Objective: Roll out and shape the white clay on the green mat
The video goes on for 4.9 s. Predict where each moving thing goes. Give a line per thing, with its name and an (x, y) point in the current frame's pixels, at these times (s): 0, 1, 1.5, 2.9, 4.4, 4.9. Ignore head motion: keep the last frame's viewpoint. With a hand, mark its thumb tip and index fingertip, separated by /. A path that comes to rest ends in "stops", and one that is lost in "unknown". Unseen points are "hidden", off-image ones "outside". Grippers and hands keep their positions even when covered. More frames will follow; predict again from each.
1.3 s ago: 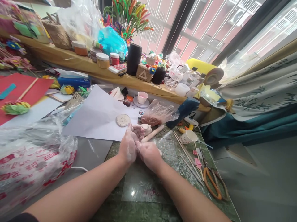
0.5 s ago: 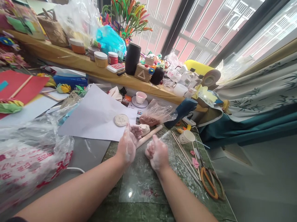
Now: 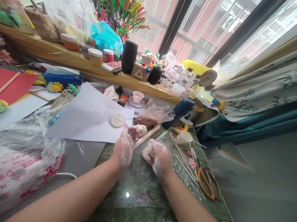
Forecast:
wooden rolling pin: (145, 138) (148, 136) (197, 140) (173, 138) (168, 135) (173, 142)
left hand: (128, 122)/(136, 129) (142, 142)/(140, 144) (151, 160)/(154, 143) (147, 162)/(149, 146) (140, 132)/(137, 137) (137, 128)/(140, 137)
right hand: (152, 139)/(157, 155) (171, 146)/(168, 158) (181, 140)/(180, 146) (160, 136)/(164, 149) (151, 137)/(155, 151) (155, 142)/(159, 157)

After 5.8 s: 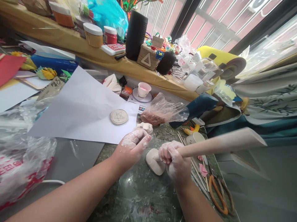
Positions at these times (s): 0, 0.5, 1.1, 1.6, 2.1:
wooden rolling pin: (197, 149) (197, 150) (188, 140) (188, 133) (202, 147)
left hand: (149, 137)/(146, 146) (150, 139)/(147, 148) (149, 137)/(146, 148) (149, 138)/(147, 148) (157, 174)/(165, 156)
right hand: (170, 146)/(173, 162) (165, 146)/(167, 162) (161, 140)/(164, 153) (168, 136)/(172, 147) (178, 146)/(181, 159)

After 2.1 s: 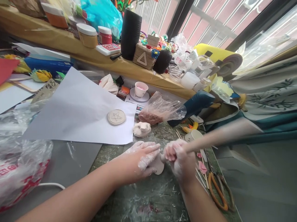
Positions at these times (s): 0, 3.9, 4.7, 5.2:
wooden rolling pin: (200, 144) (193, 151) (198, 161) (202, 168)
left hand: (156, 172)/(163, 154) (149, 142)/(151, 149) (146, 137)/(152, 140) (147, 138)/(150, 142)
right hand: (176, 143)/(179, 157) (162, 150)/(166, 166) unknown

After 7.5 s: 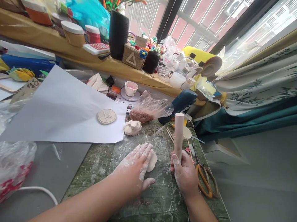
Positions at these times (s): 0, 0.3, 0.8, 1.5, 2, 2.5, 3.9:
flattened white clay piece: (150, 160) (153, 160) (156, 162) (160, 165) stops
wooden rolling pin: hidden (168, 148) (177, 141) (148, 148) (149, 156) (148, 147) (149, 163)
left hand: (153, 182)/(155, 152) (155, 174)/(157, 147) (162, 175)/(162, 148) (144, 160)/(147, 140) (142, 187)/(151, 156) (143, 162)/(148, 140) (137, 201)/(155, 176)

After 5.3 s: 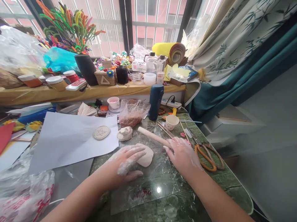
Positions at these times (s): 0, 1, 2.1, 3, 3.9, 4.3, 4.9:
flattened white clay piece: (144, 155) (144, 156) (140, 156) (143, 157) (139, 163) (137, 172) (137, 172)
wooden rolling pin: (162, 141) (170, 150) stops
clear plastic sheet: (142, 174) (142, 174) (142, 174) (143, 175) (137, 181) (133, 184) (132, 188)
left hand: (138, 172)/(146, 153) (143, 167)/(148, 144) (135, 147)/(142, 141) (141, 158)/(145, 146) (141, 175)/(139, 149) (135, 186)/(141, 157) (134, 187)/(138, 157)
right hand: (166, 146)/(165, 142) (166, 128)/(169, 127) (131, 214)/(129, 177) (156, 177)/(155, 155) (146, 161)/(146, 144) (152, 181)/(147, 155) (165, 162)/(158, 148)

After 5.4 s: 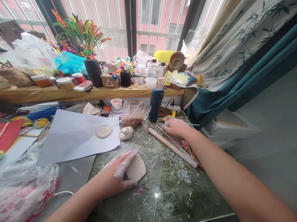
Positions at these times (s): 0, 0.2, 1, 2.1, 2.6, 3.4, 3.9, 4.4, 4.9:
flattened white clay piece: (136, 168) (136, 167) (136, 167) (135, 168) (136, 169) (138, 172) (144, 167) (145, 162) (145, 162)
left hand: (131, 184)/(135, 152) (131, 184)/(135, 152) (131, 183)/(136, 161) (125, 183)/(139, 156) (130, 182)/(147, 157) (136, 194)/(155, 168) (146, 183)/(154, 155) (149, 180)/(151, 149) (146, 176)/(150, 148)
right hand: (163, 127)/(169, 130) (164, 123)/(168, 126) (151, 185)/(142, 161) (157, 182)/(156, 154) (156, 184)/(154, 154) (157, 183)/(154, 153) (157, 184)/(154, 153) (158, 183)/(155, 152) (158, 178)/(158, 158)

